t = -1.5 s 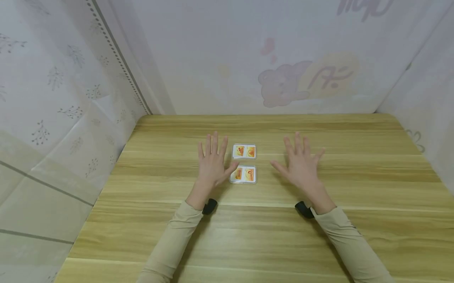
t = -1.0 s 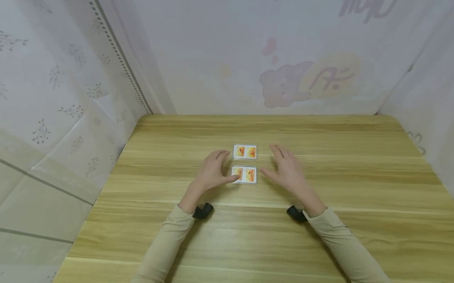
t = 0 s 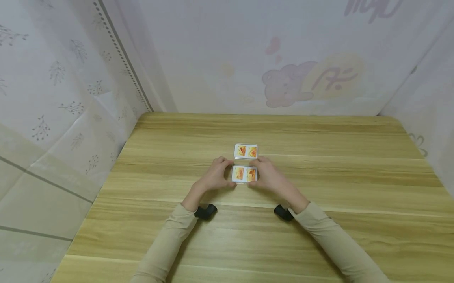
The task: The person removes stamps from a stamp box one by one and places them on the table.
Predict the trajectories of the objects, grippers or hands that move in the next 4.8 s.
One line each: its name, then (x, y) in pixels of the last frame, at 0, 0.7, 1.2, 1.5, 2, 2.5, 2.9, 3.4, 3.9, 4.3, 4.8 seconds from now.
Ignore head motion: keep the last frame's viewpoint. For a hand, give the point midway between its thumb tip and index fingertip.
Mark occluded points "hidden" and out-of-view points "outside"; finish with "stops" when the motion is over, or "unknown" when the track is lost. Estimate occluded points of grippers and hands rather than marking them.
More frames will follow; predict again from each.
clear plastic box lid: (245, 174) (245, 174) (245, 172) (248, 171) (256, 170) (266, 170) (274, 169) (285, 171) (296, 172) (303, 172) (314, 175)
right hand: (244, 176) (244, 176) (247, 173) (251, 171) (260, 170) (269, 170) (277, 170) (287, 172) (299, 173) (306, 174) (317, 176)

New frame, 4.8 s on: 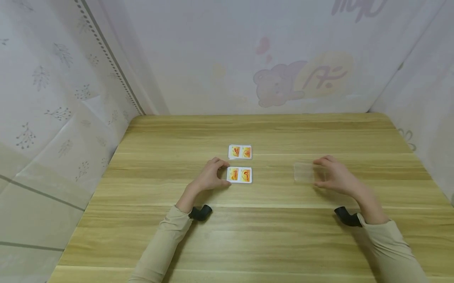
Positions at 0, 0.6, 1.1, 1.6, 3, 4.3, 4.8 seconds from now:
right hand: (310, 174) (314, 178) (314, 179) (313, 178) (273, 167) (245, 171) (242, 172)

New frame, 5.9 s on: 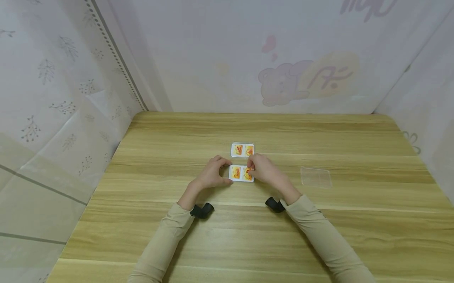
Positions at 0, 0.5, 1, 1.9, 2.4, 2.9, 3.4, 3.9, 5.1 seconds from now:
yellow and red stamp: (248, 174) (248, 173) (249, 173) (251, 172) (255, 172) (262, 171) (269, 172) (275, 172) (285, 175)
right hand: (243, 172) (245, 169) (245, 169) (248, 168) (253, 166) (259, 166) (267, 167) (272, 167) (282, 169)

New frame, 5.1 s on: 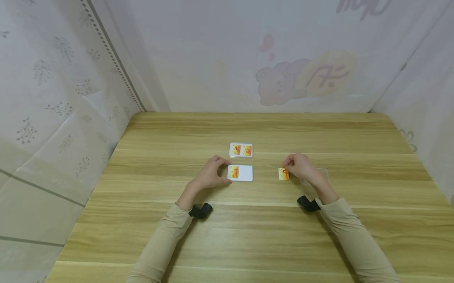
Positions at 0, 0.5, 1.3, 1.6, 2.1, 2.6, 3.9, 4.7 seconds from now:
right hand: (281, 168) (281, 169) (273, 166) (265, 164) (254, 163) (243, 166) (231, 169) (231, 169)

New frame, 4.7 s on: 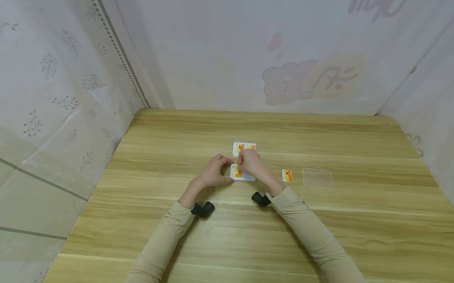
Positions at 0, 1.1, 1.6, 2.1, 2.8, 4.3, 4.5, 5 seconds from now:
yellow and red stamp: (238, 171) (242, 171) (245, 170) (253, 169) (266, 171) (270, 174) stops
right hand: (234, 168) (238, 167) (242, 165) (249, 165) (263, 166) (267, 169) (267, 168) (277, 164)

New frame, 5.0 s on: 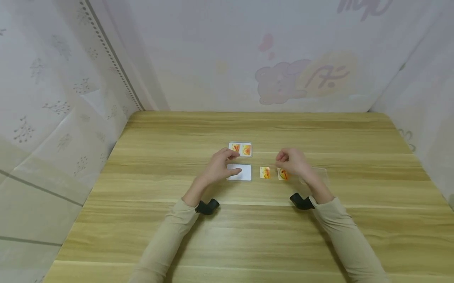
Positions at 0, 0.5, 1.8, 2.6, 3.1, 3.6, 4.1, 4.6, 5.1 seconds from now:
clear plastic box lid: (315, 176) (315, 176) (315, 176) (313, 177) (314, 176) (308, 172) (297, 167) (284, 166) (274, 165)
left hand: (234, 165) (253, 162) (299, 175) (299, 175) (300, 173) (295, 168) (284, 166) (271, 165) (261, 165)
right hand: (272, 163) (285, 165) (315, 176) (315, 177) (315, 176) (311, 172) (300, 168) (287, 167) (277, 166)

